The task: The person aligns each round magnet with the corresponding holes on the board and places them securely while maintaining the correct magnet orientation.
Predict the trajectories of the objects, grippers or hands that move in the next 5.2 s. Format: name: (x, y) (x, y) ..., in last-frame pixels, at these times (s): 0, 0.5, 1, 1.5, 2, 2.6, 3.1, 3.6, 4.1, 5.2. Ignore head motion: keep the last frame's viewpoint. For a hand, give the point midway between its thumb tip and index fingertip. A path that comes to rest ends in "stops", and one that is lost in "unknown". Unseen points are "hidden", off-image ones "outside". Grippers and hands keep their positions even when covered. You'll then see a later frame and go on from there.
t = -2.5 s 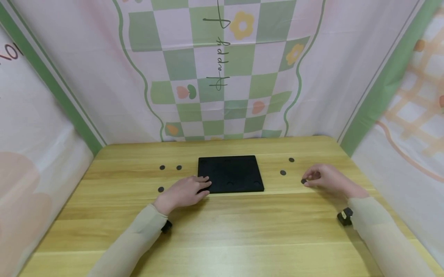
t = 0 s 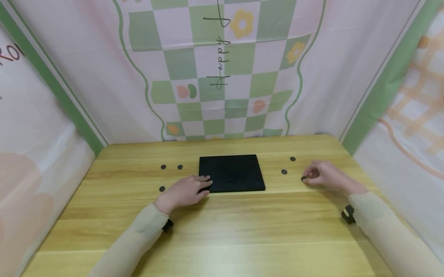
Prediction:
small round dark magnet: (304, 178) (301, 176) (295, 174) (290, 173) (284, 171) (276, 172) (270, 173) (267, 174) (263, 176) (259, 178)
right hand: (313, 180) (311, 178) (306, 176) (301, 175) (294, 173) (287, 173) (282, 174) (278, 175) (275, 176) (269, 180)

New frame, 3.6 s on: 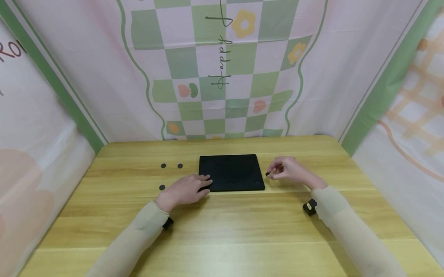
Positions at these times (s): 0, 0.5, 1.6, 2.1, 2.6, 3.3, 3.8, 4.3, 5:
small round dark magnet: (267, 174) (263, 176) (259, 178) stops
right hand: (278, 175) (275, 175) (269, 179) stops

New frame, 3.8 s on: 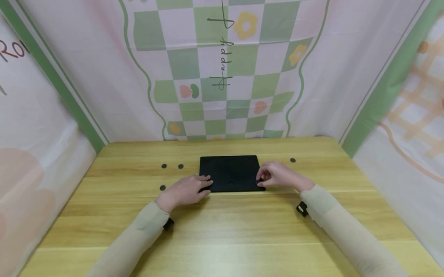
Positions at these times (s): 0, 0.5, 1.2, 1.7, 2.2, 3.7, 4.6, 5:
right hand: (267, 183) (267, 183) (267, 183) (267, 183) (269, 181) (286, 174) (292, 172) (293, 173)

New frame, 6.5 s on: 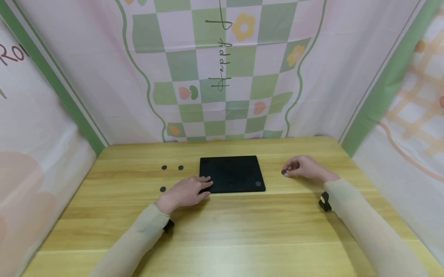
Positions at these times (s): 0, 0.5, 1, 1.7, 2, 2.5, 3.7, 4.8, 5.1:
small round dark magnet: (284, 172) (283, 172) (284, 171) (283, 172) (283, 170) (281, 169) (275, 164) (266, 161) (264, 160)
right hand: (293, 173) (293, 173) (293, 173) (292, 173) (292, 172) (291, 170) (286, 166) (277, 162) (275, 161)

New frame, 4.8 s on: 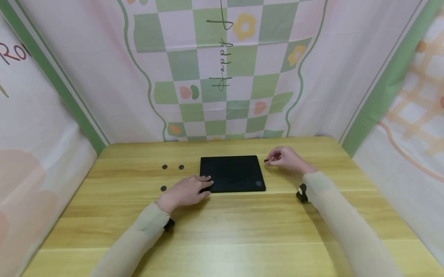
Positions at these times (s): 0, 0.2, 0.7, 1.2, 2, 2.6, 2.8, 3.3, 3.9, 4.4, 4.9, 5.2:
small round dark magnet: (266, 161) (264, 160) (261, 159) (259, 157) (256, 157) stops
right hand: (277, 162) (275, 161) (272, 160) (270, 159) (266, 159) (263, 159) stops

